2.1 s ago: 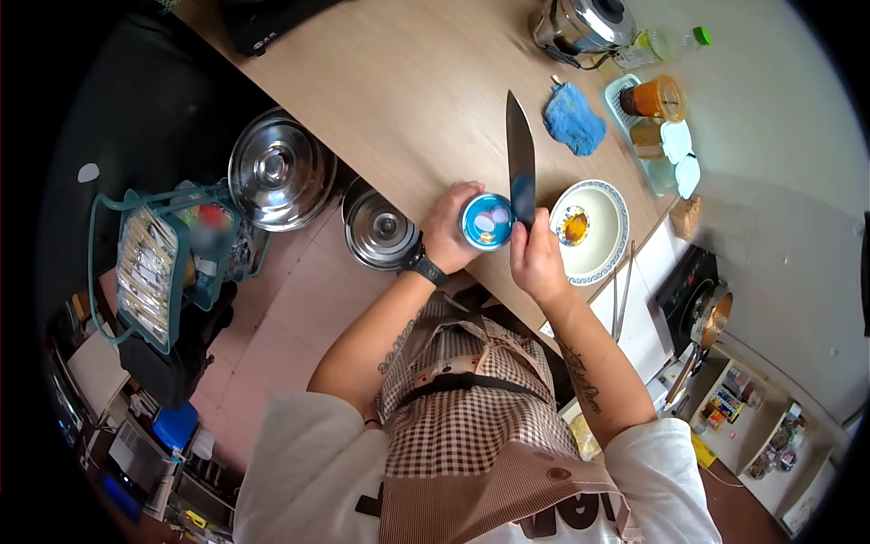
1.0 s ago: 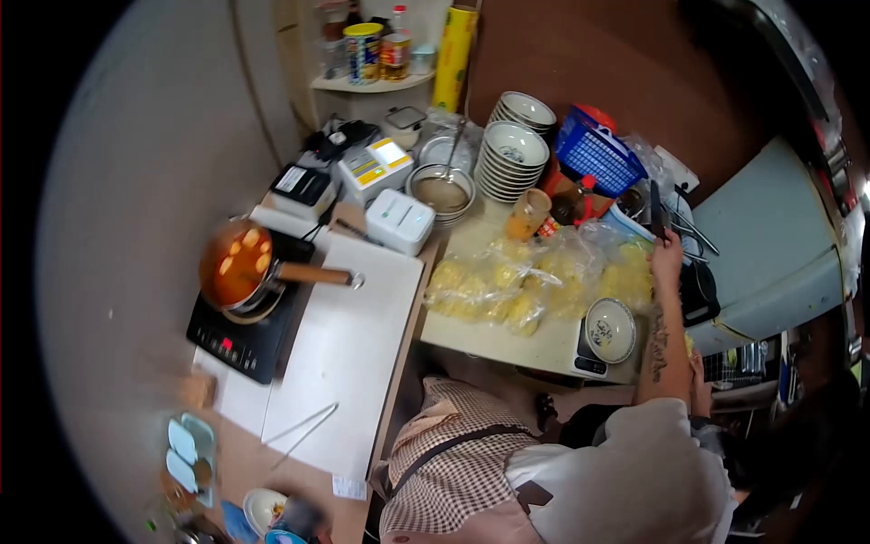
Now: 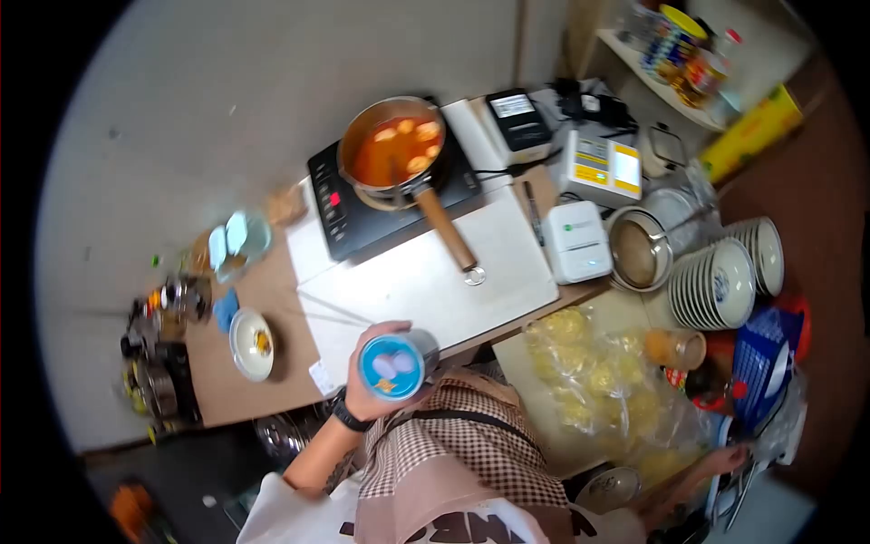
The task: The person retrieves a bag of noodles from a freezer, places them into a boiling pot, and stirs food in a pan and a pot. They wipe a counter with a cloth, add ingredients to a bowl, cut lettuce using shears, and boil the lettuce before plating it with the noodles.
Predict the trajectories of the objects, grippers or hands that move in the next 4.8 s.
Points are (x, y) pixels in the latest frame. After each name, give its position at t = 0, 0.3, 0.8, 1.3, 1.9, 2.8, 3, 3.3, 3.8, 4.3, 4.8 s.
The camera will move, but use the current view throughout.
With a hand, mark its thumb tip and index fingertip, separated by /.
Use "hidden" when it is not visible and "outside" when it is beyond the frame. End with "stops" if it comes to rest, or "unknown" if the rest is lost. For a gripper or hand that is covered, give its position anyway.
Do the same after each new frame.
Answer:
blue milk can: (397, 364) (388, 363) (276, 347) (260, 324) (258, 324) (238, 325) (232, 328) (239, 339) (291, 255) (291, 224) (291, 224)
left hand: (427, 394)/(397, 328) (397, 395)/(363, 337) (270, 398)/(232, 365) (267, 431)/(256, 419) (265, 424)/(259, 416) (267, 422)/(263, 415) (272, 420)/(267, 414) (266, 415)/(263, 409) (264, 418)/(260, 412) (258, 398)/(258, 390) (280, 397)/(283, 393)
right hand: (739, 439)/(742, 441) (483, 409)/(510, 355) (262, 379)/(252, 336) (255, 347)/(233, 323) (253, 346)/(232, 324) (228, 352)/(215, 321) (218, 356)/(210, 319) (221, 365)/(220, 322) (270, 274)/(280, 243) (309, 305)/(312, 290) (360, 354)/(367, 342)

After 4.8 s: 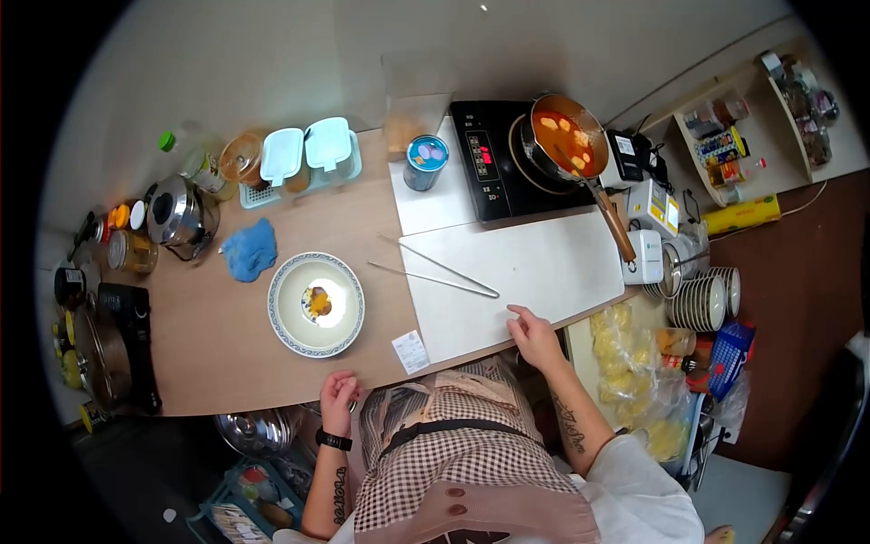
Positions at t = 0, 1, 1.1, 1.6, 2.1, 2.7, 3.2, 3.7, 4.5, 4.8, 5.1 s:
left hand: (353, 381)/(352, 375) (444, 446)/(433, 439) (443, 457)/(434, 449) (443, 505)/(446, 498) outside outside outside outside outside outside outside
right hand: (512, 323)/(511, 312) (530, 358)/(516, 361) (523, 360)/(512, 362) (491, 397)/(491, 384) (382, 484)/(382, 475) outside outside outside outside outside outside

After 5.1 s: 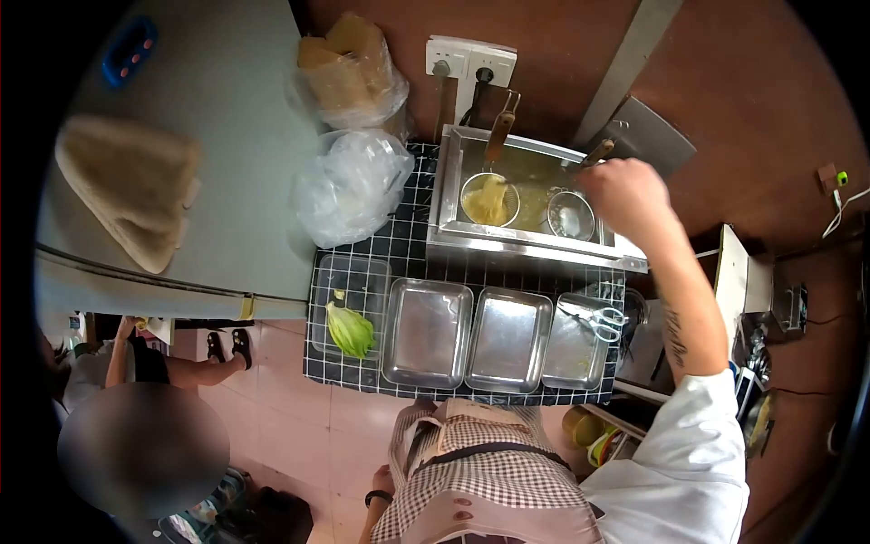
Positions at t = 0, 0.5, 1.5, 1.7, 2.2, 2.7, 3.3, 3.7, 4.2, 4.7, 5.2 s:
metal tongs: (546, 181) (509, 211) (498, 212) (530, 182) (506, 208) (541, 175) (548, 169) (525, 198) (554, 169) (526, 200) (546, 179)
left hand: (391, 467)/(390, 463) (381, 436)/(380, 431) (387, 450)/(386, 446) (392, 467)/(391, 467) (382, 436)/(381, 431) (385, 461)/(383, 459) (384, 449)/(382, 446) (374, 444)/(374, 441) (380, 453)/(380, 451) (354, 423)/(353, 419) (379, 450)/(378, 448)
right hand: (599, 191)/(598, 193) (533, 208)/(535, 208) (525, 204)/(527, 208) (574, 185)/(576, 189) (531, 202)/(532, 203) (585, 185)/(586, 189) (597, 176)/(598, 180) (563, 195)/(566, 200) (619, 179)/(620, 182) (569, 204)/(573, 207) (601, 185)/(603, 188)

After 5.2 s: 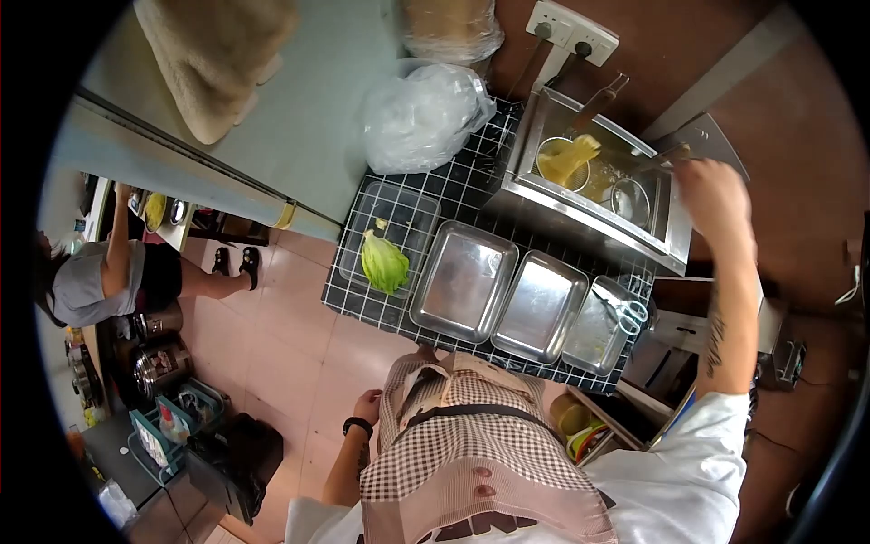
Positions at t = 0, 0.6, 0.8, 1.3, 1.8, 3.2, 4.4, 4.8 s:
metal tongs: (642, 159) (633, 235) (577, 326) (552, 309) stops
small head of lettuce: (385, 262) (385, 262) (385, 263) (379, 292) (401, 295) (372, 276) (527, 307) (534, 307)
light blue kitchen shears: (621, 310) (621, 310) (621, 310) (622, 307) (565, 332) (527, 321) (623, 318) (623, 318)
loose lettuce leaves: hidden hidden hidden hidden hidden hidden (564, 308) (539, 320)
left hand: (382, 394)/(380, 391) (381, 258)/(353, 249) (390, 258)/(362, 251) (368, 280)/(376, 271) (407, 286)/(395, 268) (379, 272)/(372, 255) (549, 303)/(543, 280) (551, 311)/(540, 280)
right hand: (688, 181)/(687, 183) (648, 264)/(654, 253) (580, 362)/(588, 354) (625, 322)/(629, 308) (565, 344)/(567, 324) (522, 336)/(534, 324) (590, 310)/(594, 305) (556, 318)/(564, 311)

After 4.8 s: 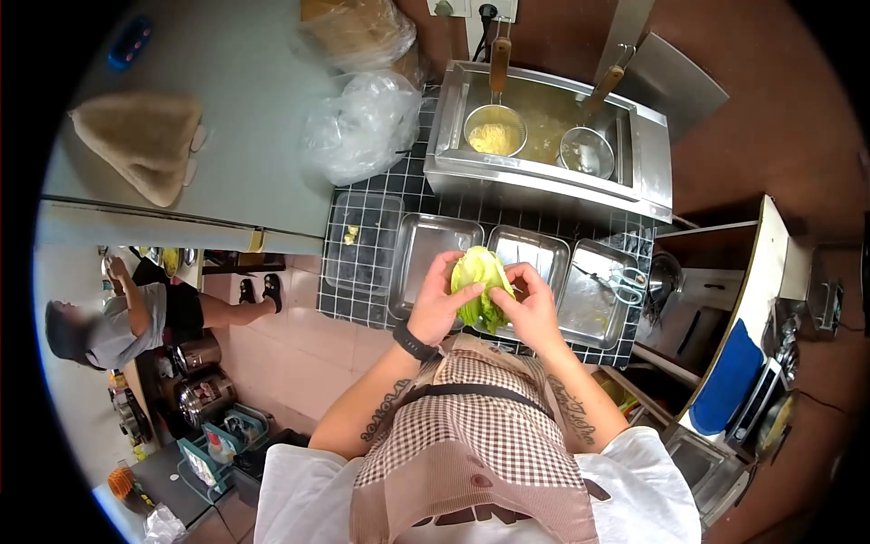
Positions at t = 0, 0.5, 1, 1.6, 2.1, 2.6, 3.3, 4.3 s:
metal tongs: (526, 284) (526, 284) (526, 284) (532, 284) (632, 173) (609, 156) (608, 164) (601, 153)
small head of lettuce: (476, 283) (457, 280) (391, 301) (365, 272) stops
loose lettuce leaves: (500, 296) (514, 279) (586, 151) (580, 148) (580, 148) (581, 159) (581, 148) (575, 146)
left hand: (479, 285)/(468, 254) (449, 279)/(445, 258) (380, 291)/(379, 281) (347, 268)/(338, 256) (345, 347)/(340, 343) (381, 386)/(376, 385) (386, 372)/(384, 369) (387, 374)/(383, 371)
right hand: (492, 291)/(502, 282) (505, 274)/(513, 268) (600, 138)/(600, 124) (528, 328)/(541, 313) (670, 201)/(671, 194) (632, 147)/(631, 149) (641, 160)/(637, 158) (631, 156)/(626, 152)

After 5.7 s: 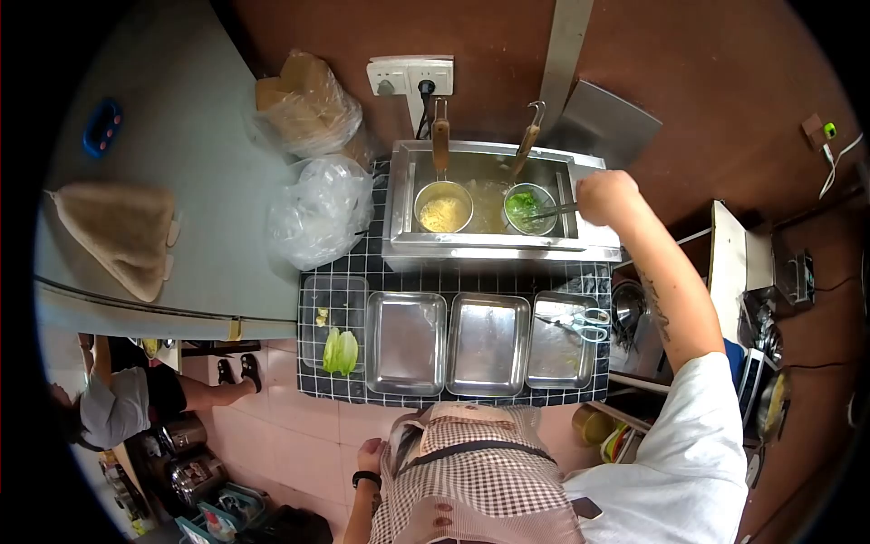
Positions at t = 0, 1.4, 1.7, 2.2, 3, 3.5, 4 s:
metal tongs: (557, 211) (551, 207) (547, 218) (558, 209) (530, 224) (600, 189) (568, 212)
loose lettuce leaves: (523, 208) (517, 213) (520, 212) (526, 206) (518, 214) (540, 187) (518, 215)
left hand: (384, 442)/(380, 440) (389, 458)/(385, 456) (386, 454)/(381, 452) (378, 444)/(375, 441) (378, 459)/(376, 459) (377, 438)/(373, 435) (382, 455)/(380, 453)
right hand: (590, 205)/(587, 204) (588, 206)/(592, 200) (579, 214)/(583, 215) (589, 203)/(585, 203) (546, 219)/(545, 218) (641, 196)/(638, 197) (616, 209)/(613, 210)

